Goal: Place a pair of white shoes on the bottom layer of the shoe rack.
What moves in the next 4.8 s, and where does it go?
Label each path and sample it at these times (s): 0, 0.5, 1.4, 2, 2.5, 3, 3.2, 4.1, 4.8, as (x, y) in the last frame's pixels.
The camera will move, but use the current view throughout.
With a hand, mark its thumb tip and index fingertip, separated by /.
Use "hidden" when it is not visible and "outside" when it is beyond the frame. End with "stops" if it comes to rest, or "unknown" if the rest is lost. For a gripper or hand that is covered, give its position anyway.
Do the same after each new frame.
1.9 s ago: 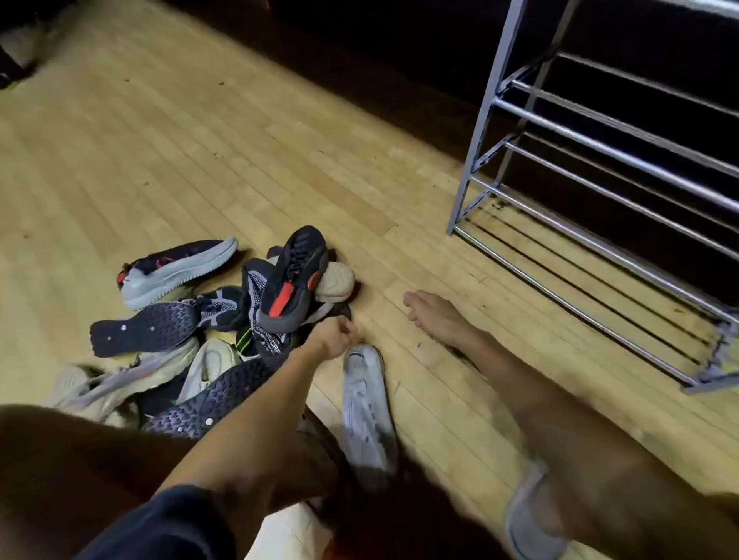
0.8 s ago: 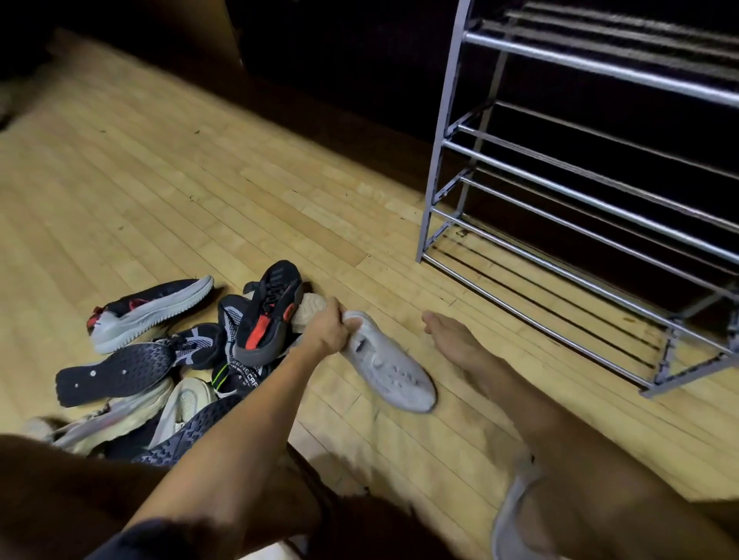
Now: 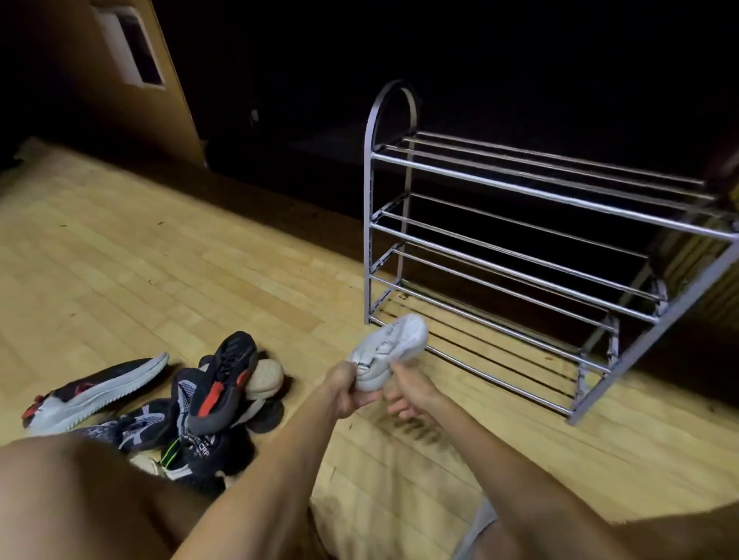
white sneaker: (390, 349) (420, 323) (442, 327) (440, 335) stops
left hand: (359, 372)/(374, 366) (398, 345)/(411, 347) (424, 346)/(420, 352) (394, 310)/(398, 315) (280, 271)/(295, 274) (146, 295)/(169, 299) (125, 327)/(148, 330) (139, 407)/(153, 409) (149, 419)/(161, 429)
right hand: (389, 357)/(384, 374) (417, 342)/(415, 352) (448, 342)/(442, 346) (430, 319)/(423, 326) (386, 256)/(372, 281) (279, 246)/(268, 275) (244, 269)/(242, 300) (243, 345)/(248, 369) (246, 366)/(255, 368)

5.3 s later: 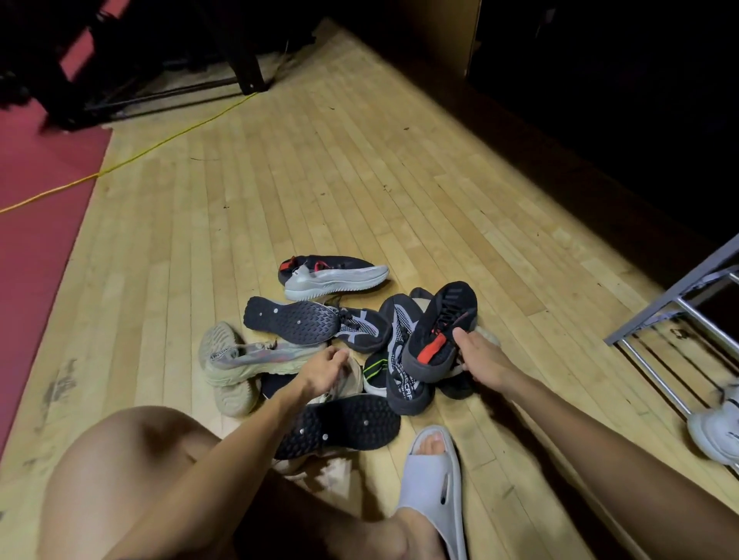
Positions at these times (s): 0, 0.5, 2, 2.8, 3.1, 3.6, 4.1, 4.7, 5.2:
white sneaker: (335, 281) (335, 281) (363, 260) (592, 293) (647, 359) (648, 390) (700, 355) (710, 353) (713, 356)
left hand: (346, 349)/(348, 364) (315, 307)/(316, 313) (333, 284)/(336, 276) (562, 358)/(568, 348) (621, 413)/(623, 406) (633, 442)/(606, 425) (677, 381)/(647, 372) (670, 366)/(656, 358) (677, 322)/(691, 330)
right hand: (456, 324)/(451, 349) (470, 296)/(453, 310) (428, 279)/(420, 300) (600, 341)/(590, 346) (658, 397)/(642, 403) (665, 424)/(653, 421) (698, 374)/(680, 377) (699, 372)/(687, 378) outside/(721, 372)

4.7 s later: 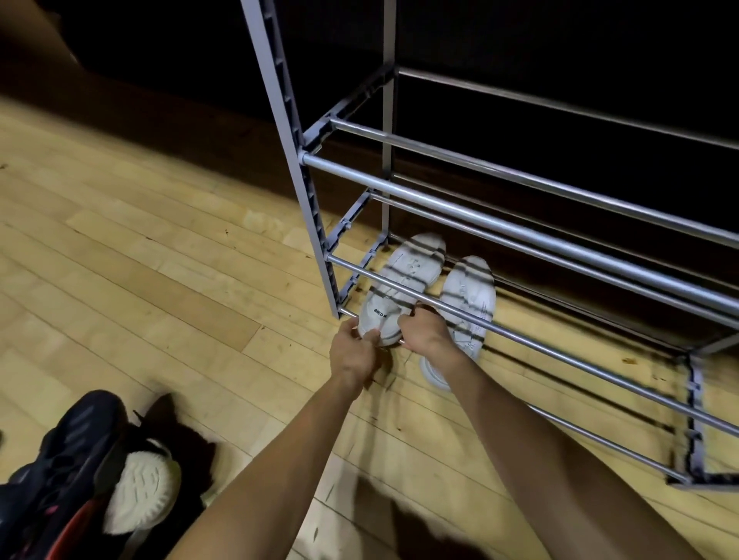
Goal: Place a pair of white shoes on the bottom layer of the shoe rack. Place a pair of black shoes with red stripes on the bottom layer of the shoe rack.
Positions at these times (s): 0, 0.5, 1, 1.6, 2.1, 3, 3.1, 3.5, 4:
black sneaker with red stripe: (63, 479) (63, 479) (63, 479) (63, 479) (63, 479) (68, 525) (72, 523) (25, 419) (145, 392)
left hand: (375, 328)/(366, 321) (289, 331)/(305, 333) outside unknown
right hand: (400, 315)/(400, 323) (381, 323)/(378, 345) outside unknown

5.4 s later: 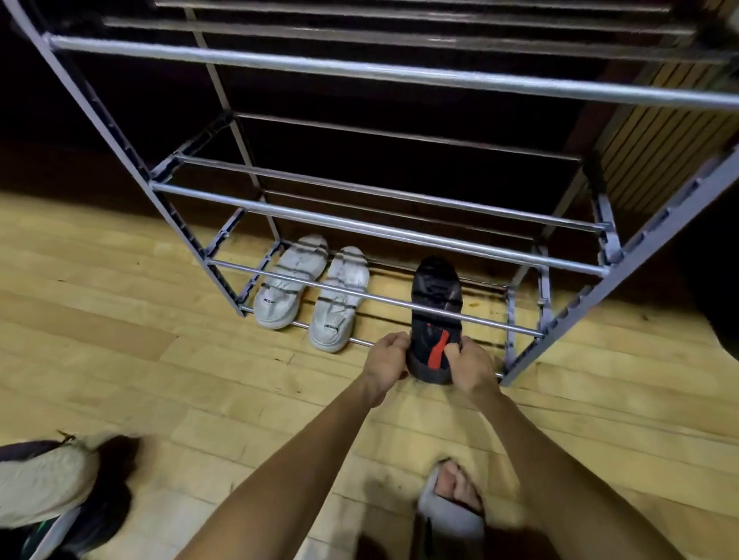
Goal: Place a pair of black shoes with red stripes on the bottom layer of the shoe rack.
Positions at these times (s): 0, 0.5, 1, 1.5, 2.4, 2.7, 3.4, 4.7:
black sneaker with red stripe: (435, 320) (455, 318) (449, 318) stops
left hand: (405, 337)/(415, 341) (430, 342)/(444, 347) (357, 323)/(368, 326) (138, 335)/(163, 337) outside outside outside outside
right hand: (452, 346)/(450, 356) (472, 343)/(472, 356) (456, 343)/(457, 350) (263, 312)/(254, 366) outside outside outside outside

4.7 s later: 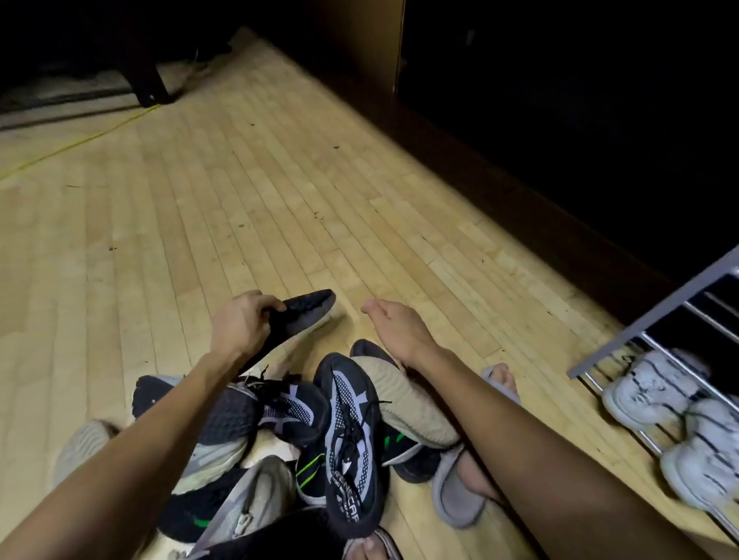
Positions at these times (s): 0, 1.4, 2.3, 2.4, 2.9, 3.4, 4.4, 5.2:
black sneaker with red stripe: (283, 323) outside outside outside outside outside outside outside
left hand: (260, 312)/(281, 308) outside outside outside outside outside outside outside
right hand: (370, 302)/(367, 325) outside outside outside outside outside outside outside

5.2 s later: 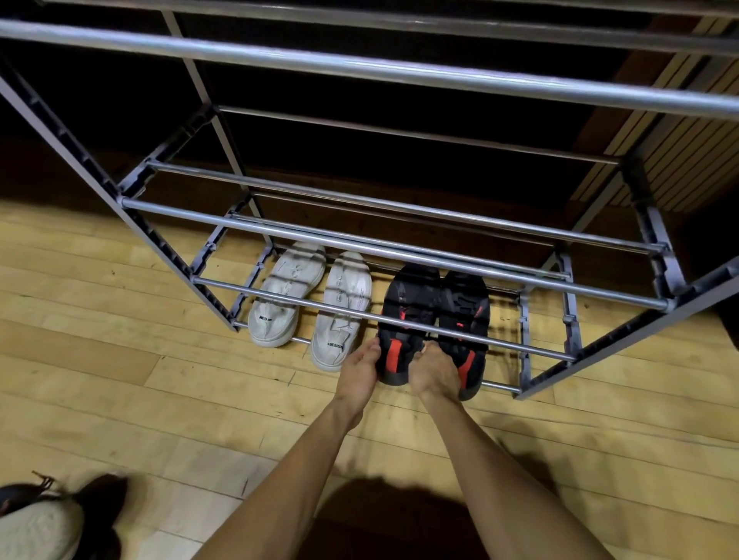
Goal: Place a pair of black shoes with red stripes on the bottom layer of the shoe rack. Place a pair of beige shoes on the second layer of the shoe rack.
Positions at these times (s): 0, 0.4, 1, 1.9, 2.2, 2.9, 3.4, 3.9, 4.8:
beige knit sneaker: (39, 531) (39, 531) (39, 531) (39, 531) (39, 531) (11, 534) outside outside (229, 349)
left hand: (378, 348)/(387, 338) (348, 349)/(362, 348) (64, 480)/(98, 472) outside outside outside outside outside (134, 420)/(166, 397)
right hand: (423, 351)/(422, 355) (428, 348)/(417, 363) (274, 367)/(257, 424) (56, 509)/(57, 546) (69, 523)/(84, 519) (21, 530)/(41, 515) outside outside (243, 391)/(238, 417)

